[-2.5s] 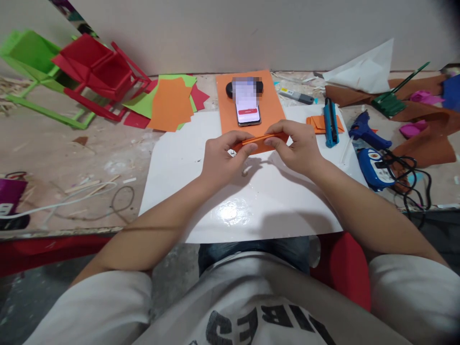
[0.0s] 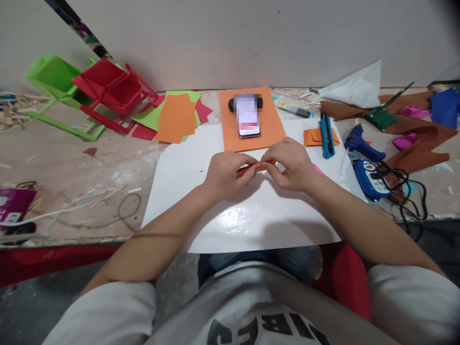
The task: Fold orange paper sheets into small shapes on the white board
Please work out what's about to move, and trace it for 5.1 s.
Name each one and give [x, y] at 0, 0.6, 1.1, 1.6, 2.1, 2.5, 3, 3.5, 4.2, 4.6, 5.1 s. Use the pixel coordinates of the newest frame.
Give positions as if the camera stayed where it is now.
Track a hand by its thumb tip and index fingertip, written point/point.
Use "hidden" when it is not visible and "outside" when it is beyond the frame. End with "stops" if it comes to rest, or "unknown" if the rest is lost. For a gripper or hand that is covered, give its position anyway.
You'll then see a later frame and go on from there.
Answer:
small folded orange paper: [256, 168] [265, 153] [262, 157] [258, 153] [263, 152] [258, 158] [252, 157] [251, 160] [250, 159] [250, 160] [250, 156]
left hand: [254, 164]/[257, 168] [249, 155]/[248, 160] [251, 159]/[250, 159] [247, 157]/[247, 156] [245, 154]/[257, 157] [252, 159]/[260, 160] [251, 158]/[253, 157] [253, 158]/[254, 158] [252, 161]/[252, 159] [258, 161]/[254, 158] [254, 159]/[254, 163]
right hand: [264, 162]/[262, 166] [282, 143]/[278, 146] [276, 147]/[278, 150] [256, 153]/[259, 155] [263, 152]/[267, 137] [262, 158]/[257, 138] [262, 157]/[264, 146] [263, 156]/[265, 154] [261, 159]/[262, 158] [261, 156]/[261, 159] [265, 154]/[263, 158]

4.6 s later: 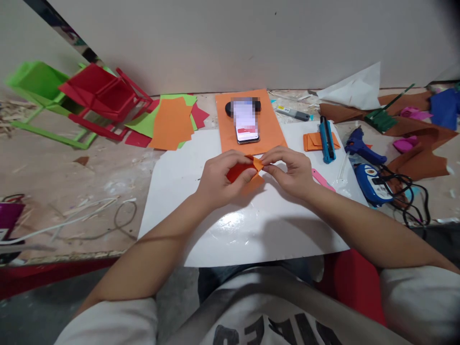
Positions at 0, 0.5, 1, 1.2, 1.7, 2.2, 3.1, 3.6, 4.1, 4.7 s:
small folded orange paper: [249, 169] [249, 164] [249, 166] [249, 167] [249, 170] [248, 167] [248, 174] [255, 186] [254, 168] [267, 181]
left hand: [257, 171]/[253, 167] [253, 168]/[253, 172] [254, 169]/[253, 173] [255, 169]/[254, 173] [254, 171]/[258, 169] [250, 166]/[253, 167] [253, 171]/[252, 165] [256, 179]/[260, 165] [257, 174]/[251, 148] [252, 172]/[260, 171]
right hand: [261, 164]/[260, 167] [264, 162]/[263, 167] [259, 167]/[257, 167] [260, 166]/[258, 167] [262, 165]/[260, 169] [260, 163]/[264, 164] [258, 169]/[258, 173] [262, 172]/[262, 179] [255, 165]/[261, 163] [257, 166]/[254, 154]

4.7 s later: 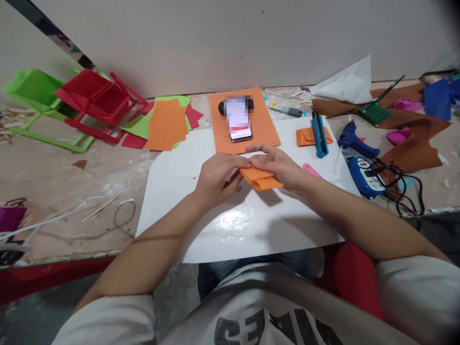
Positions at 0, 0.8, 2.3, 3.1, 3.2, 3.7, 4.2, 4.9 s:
small folded orange paper: [259, 176] [253, 155] [244, 154] [245, 153] [244, 154] [244, 156] [245, 157] [243, 160]
left hand: [243, 168]/[251, 167] [244, 167]/[240, 156] [239, 170]/[242, 159] [240, 159]/[248, 159] [242, 159]/[247, 160] [247, 161]/[246, 161] [246, 161]/[244, 159] [242, 163]/[247, 160]
right hand: [247, 161]/[246, 150] [253, 160]/[256, 136] [256, 157]/[255, 153] [259, 157]/[257, 152] [258, 157]/[256, 153] [257, 159]/[253, 157] [263, 151]/[255, 155] [255, 158]/[253, 156]

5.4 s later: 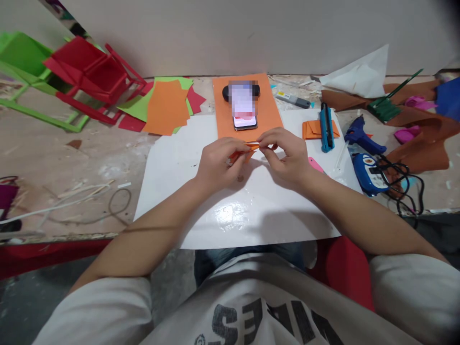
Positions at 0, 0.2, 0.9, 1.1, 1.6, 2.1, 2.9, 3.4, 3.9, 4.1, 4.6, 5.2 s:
small folded orange paper: [247, 149] [247, 151] [249, 155] [253, 149] [251, 146] [251, 149] [249, 163] [251, 172] [252, 147] [251, 143] [256, 140] [261, 137]
left hand: [242, 152]/[249, 153] [244, 152]/[247, 154] [252, 155]/[244, 143] [252, 154]/[244, 153] [250, 152]/[245, 152] [249, 152]/[244, 147] [258, 156]/[248, 156] [257, 165]/[251, 163] [247, 142]/[236, 146] [243, 137]/[234, 143] [237, 140]/[234, 143] [237, 139]/[233, 149]
right hand: [264, 147]/[258, 150] [267, 147]/[260, 149] [266, 143]/[263, 149] [271, 137]/[267, 142] [259, 149]/[255, 148] [261, 145]/[262, 134] [257, 150]/[271, 161] [258, 155]/[274, 164] [264, 131]/[277, 150] [261, 130]/[275, 148] [273, 120]/[273, 140] [263, 132]/[264, 137]

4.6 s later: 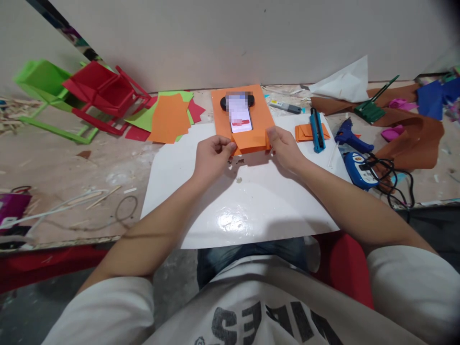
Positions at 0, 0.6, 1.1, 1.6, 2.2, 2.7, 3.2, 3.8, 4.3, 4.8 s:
small folded orange paper: [251, 143] [255, 140] [255, 143] [255, 154] [290, 129] [307, 127] [309, 127] [315, 136] stops
blue utility knife: [317, 129] [317, 129] [317, 129] [315, 135] [312, 132] [319, 125] [325, 121] [307, 134] [309, 130] [309, 130]
left hand: [235, 144]/[231, 147] [235, 144]/[231, 153] [243, 142]/[234, 148] [254, 155]/[240, 152] [271, 127]/[268, 125] [290, 123]/[294, 120] [297, 123]/[295, 118] [284, 76]/[295, 67] [232, 149]/[231, 145] [230, 146]/[230, 150]
right hand: [265, 125]/[268, 143] [256, 136]/[259, 141] [251, 139]/[260, 144] [302, 117]/[316, 104] [312, 128]/[314, 120] [318, 125]/[318, 116] [317, 110]/[323, 112] [298, 112]/[300, 110] [264, 142]/[262, 141] [264, 142]/[261, 140]

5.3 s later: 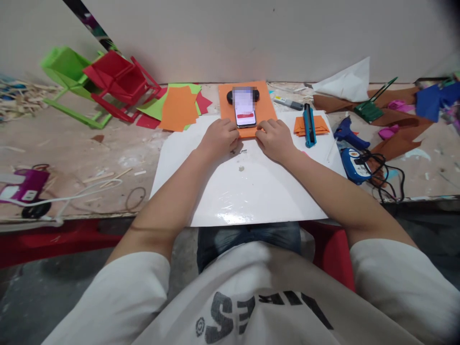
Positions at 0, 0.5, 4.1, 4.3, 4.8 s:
orange paper sheet: [248, 109] [247, 112] [256, 194] [248, 191] [248, 193]
left hand: [236, 143]/[235, 146] [234, 132]/[235, 138] [257, 254]/[260, 237] [247, 222]/[253, 213] [238, 210]/[236, 215]
right hand: [258, 135]/[254, 140] [258, 136]/[254, 145] [295, 182]/[287, 181] [282, 200]/[273, 203] [261, 206]/[263, 210]

